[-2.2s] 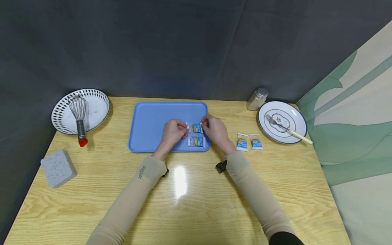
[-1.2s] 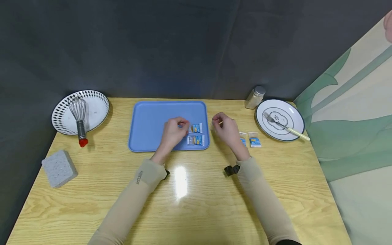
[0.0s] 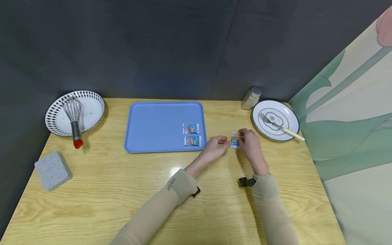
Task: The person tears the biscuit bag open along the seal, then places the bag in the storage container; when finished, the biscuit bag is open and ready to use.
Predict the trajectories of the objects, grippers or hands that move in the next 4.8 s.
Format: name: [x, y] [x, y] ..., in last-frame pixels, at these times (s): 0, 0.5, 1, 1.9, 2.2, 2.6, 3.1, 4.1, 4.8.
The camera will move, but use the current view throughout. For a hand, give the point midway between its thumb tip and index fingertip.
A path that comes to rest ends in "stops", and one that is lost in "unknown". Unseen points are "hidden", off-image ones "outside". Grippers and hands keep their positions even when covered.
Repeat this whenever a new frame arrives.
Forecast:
small blue biscuit packet: [235, 140] [231, 142] [226, 137] [210, 144] [208, 146] [204, 148] [203, 150] [201, 149] [201, 146]
left hand: [234, 140] [234, 139] [226, 134] [217, 134] [217, 136] [215, 139] [215, 141] [213, 139] [211, 136]
right hand: [245, 135] [242, 135] [236, 133] [219, 142] [217, 145] [217, 141] [215, 142] [213, 141] [211, 138]

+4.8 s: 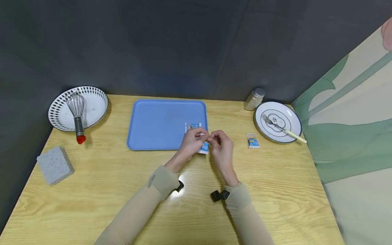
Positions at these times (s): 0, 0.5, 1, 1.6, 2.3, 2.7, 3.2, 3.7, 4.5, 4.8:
small blue biscuit packet: [204, 146] [206, 143] [197, 138] [197, 137] [191, 135] [182, 129] [174, 127] stops
left hand: [214, 136] [213, 133] [203, 128] [201, 127] [192, 126] [180, 124] [172, 127] [170, 126] [185, 123] [212, 134]
right hand: [214, 138] [213, 138] [207, 141] [204, 144] [202, 134] [194, 127] [185, 123] [184, 124] [230, 121] [251, 128]

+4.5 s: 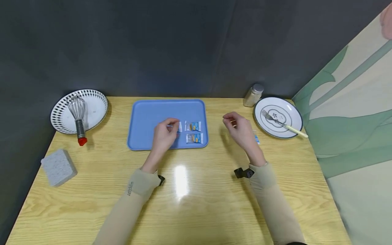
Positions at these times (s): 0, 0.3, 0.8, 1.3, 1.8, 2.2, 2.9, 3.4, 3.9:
small blue biscuit packet: [257, 140] [257, 140] [257, 140] [251, 138] [245, 140] [242, 140] [230, 142] [222, 145] [217, 147]
left hand: [183, 122] [211, 132] [235, 141] [248, 139] [249, 138] [245, 137] [229, 132] [230, 136] [227, 138]
right hand: [228, 118] [250, 125] [264, 134] [260, 137] [254, 139] [251, 137] [239, 142] [231, 146] [230, 141]

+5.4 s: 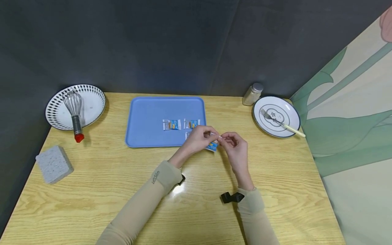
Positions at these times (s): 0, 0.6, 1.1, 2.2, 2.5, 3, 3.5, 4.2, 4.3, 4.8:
small blue biscuit packet: [213, 144] [213, 143] [212, 141] [212, 140] [211, 140] [209, 140] [210, 138] [209, 136] [209, 136] [203, 133]
left hand: [223, 137] [223, 134] [220, 132] [219, 131] [220, 130] [218, 130] [218, 134] [217, 131] [217, 131] [211, 126]
right hand: [224, 138] [224, 137] [222, 136] [221, 138] [222, 133] [218, 137] [219, 136] [217, 135] [217, 135] [214, 140]

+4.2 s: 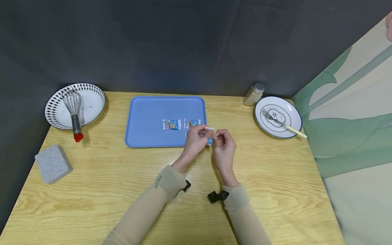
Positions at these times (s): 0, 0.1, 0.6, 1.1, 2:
small blue biscuit packet: [209, 137] [209, 137] [203, 133] [204, 137] [174, 136]
left hand: [217, 132] [217, 131] [211, 127] [210, 129] [173, 136]
right hand: [218, 136] [218, 136] [215, 141] [214, 131] [186, 131]

